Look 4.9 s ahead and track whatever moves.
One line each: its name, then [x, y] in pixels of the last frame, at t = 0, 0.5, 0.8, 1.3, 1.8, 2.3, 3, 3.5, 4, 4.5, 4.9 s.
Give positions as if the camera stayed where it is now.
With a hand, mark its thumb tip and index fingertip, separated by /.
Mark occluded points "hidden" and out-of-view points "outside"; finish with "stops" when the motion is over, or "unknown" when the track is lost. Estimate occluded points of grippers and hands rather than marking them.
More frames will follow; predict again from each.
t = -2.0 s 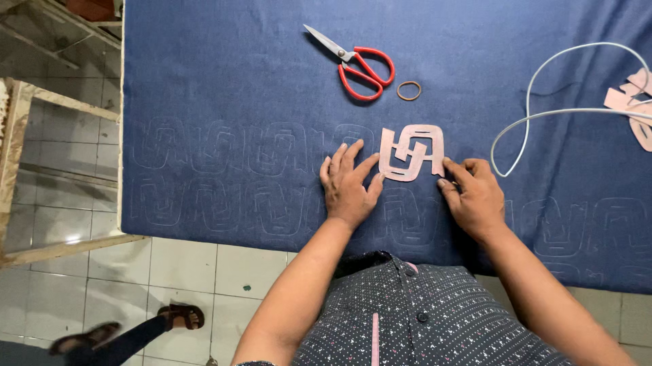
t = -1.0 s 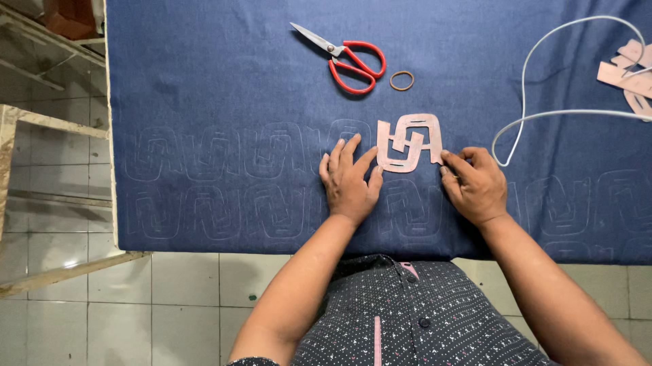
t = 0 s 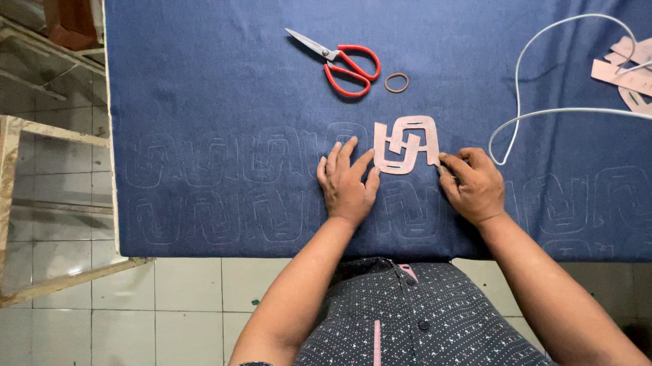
left hand: [377, 171]/[373, 154] [378, 172]/[373, 156] [378, 172]/[373, 156] [378, 175]/[374, 159] [390, 181]/[384, 169] [399, 179]/[384, 170] [383, 171]/[385, 158] [384, 168]/[383, 160] [380, 168]/[382, 155] [385, 169]/[397, 151] [383, 171]/[397, 150]
right hand: [442, 170]/[442, 157] [441, 168]/[441, 158] [442, 168]/[441, 157] [441, 171]/[439, 160] [431, 144]/[425, 133] [374, 159]/[374, 156] [385, 125]/[387, 124] [400, 143]/[398, 140] [411, 153]/[415, 153] [415, 137]/[418, 135] [430, 140]/[431, 137]

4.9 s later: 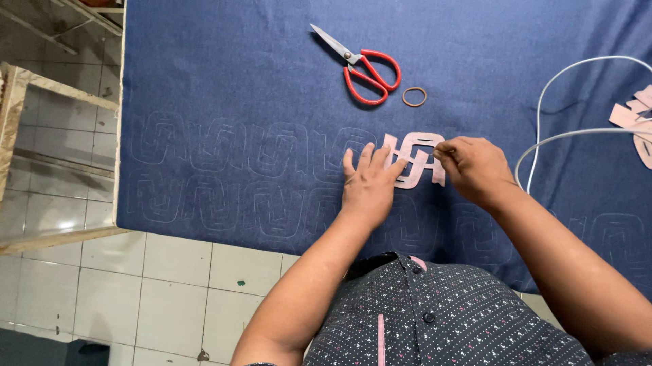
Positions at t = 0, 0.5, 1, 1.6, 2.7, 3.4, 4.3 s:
left hand: [387, 178]/[404, 160] [386, 176]/[390, 158] [385, 181]/[390, 163] [393, 195]/[388, 169] [393, 186]/[391, 161] [401, 185]/[411, 168] [394, 185]/[410, 164]
right hand: [438, 155]/[440, 152] [435, 172]/[436, 167] [402, 195]/[398, 188] [417, 181]/[419, 175] [408, 147]/[409, 143] [456, 158]/[454, 153] [445, 176]/[444, 169]

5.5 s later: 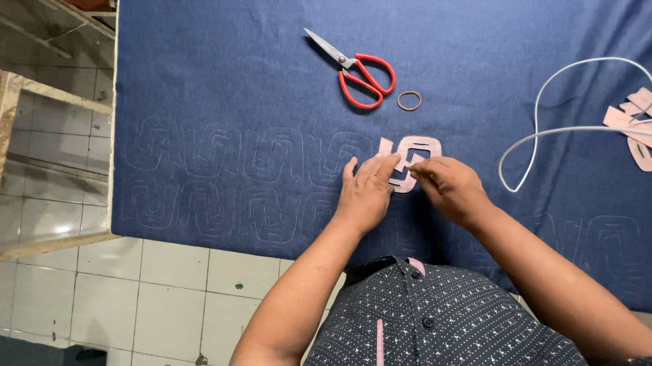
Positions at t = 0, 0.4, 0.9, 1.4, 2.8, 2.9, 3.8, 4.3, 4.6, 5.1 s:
pink interlocking-loop paper stencil: [410, 164] [410, 163] [410, 164] [409, 164] [457, 160] stops
left hand: [390, 188]/[397, 157] [391, 185]/[396, 155] [391, 189]/[397, 155] [387, 184]/[404, 161] [425, 188]/[422, 156] [424, 189]/[426, 160] [411, 190]/[406, 159] [427, 188]/[423, 156] stops
right hand: [415, 177]/[413, 170] [407, 177]/[402, 170] [407, 195]/[405, 188] [431, 151]/[429, 151] [499, 179]/[510, 159] [491, 183]/[499, 162] [582, 189]/[599, 178] [484, 186]/[492, 166] [486, 189]/[495, 167] [489, 190]/[494, 168]

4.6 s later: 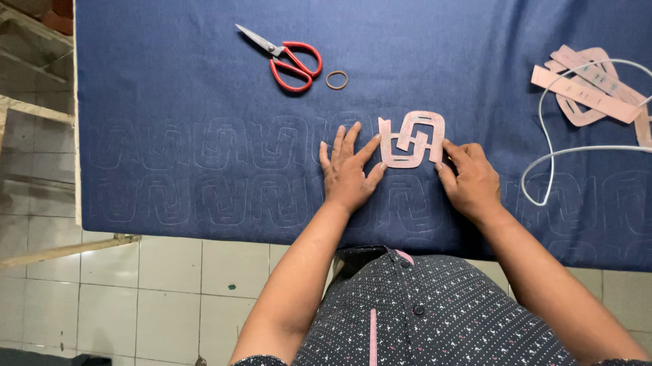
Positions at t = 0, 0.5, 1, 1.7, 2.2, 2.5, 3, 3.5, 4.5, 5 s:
left hand: [384, 167]/[379, 138] [385, 169]/[380, 141] [385, 169]/[379, 144] [392, 173]/[386, 150] [405, 174]/[398, 175] [400, 165]/[391, 151] [387, 161]/[391, 150] [391, 163]/[388, 157] [386, 166]/[402, 145] [383, 164]/[400, 146]
right hand: [439, 165]/[445, 143] [442, 166]/[445, 144] [441, 167]/[444, 143] [434, 132]/[432, 125] [385, 146]/[387, 144] [389, 113]/[389, 113] [401, 120]/[403, 117] [405, 156]/[407, 154] [430, 129]/[436, 126] [438, 150]/[442, 146]

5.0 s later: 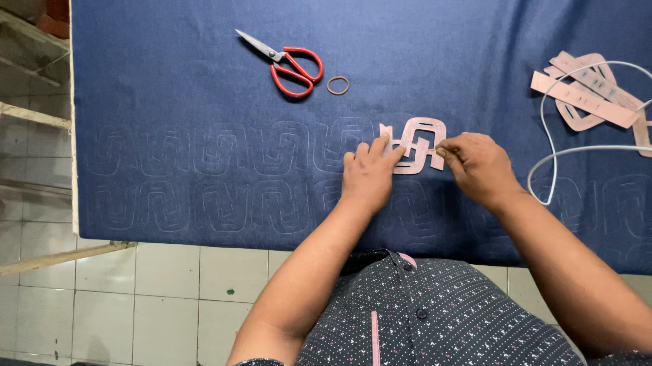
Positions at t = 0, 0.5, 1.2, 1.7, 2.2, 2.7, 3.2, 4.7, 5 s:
left hand: [384, 169]/[401, 150] [390, 170]/[392, 153] [393, 170]/[393, 153] [398, 164]/[398, 151] [404, 171]/[420, 155] [407, 171]/[426, 154] [406, 172]/[426, 156] [394, 165]/[404, 148] [393, 168]/[398, 135]
right hand: [439, 154]/[442, 151] [416, 181]/[420, 177] [413, 147]/[416, 143] [409, 132]/[413, 129] [438, 119]/[440, 116] [455, 174]/[457, 171] [443, 170]/[447, 167] [424, 163]/[426, 158] [416, 163]/[416, 158]

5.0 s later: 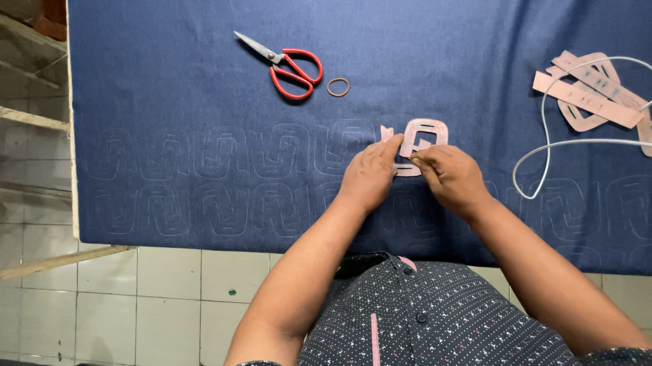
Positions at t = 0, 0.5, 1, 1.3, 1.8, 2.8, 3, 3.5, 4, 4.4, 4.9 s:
pink interlocking-loop paper stencil: [414, 147] [413, 147] [412, 147] [409, 149] [394, 155] [352, 163] [353, 161] [385, 148] [431, 166] [473, 144] [463, 145]
left hand: [394, 169]/[399, 136] [391, 167]/[403, 136] [395, 165]/[406, 146] [392, 169]/[403, 150] [374, 177]/[386, 158] [342, 169]/[328, 144] [341, 169]/[328, 143] [387, 179]/[379, 147] [391, 183]/[384, 156] [431, 190]/[425, 161] [432, 173]/[428, 147]
right hand: [417, 163]/[417, 159] [412, 174]/[415, 169] [442, 127]/[444, 125] [443, 127]/[446, 126] [502, 255]/[486, 249] outside outside [450, 212]/[443, 195] [439, 158]/[451, 140] [493, 168]/[502, 162] [494, 177]/[497, 157]

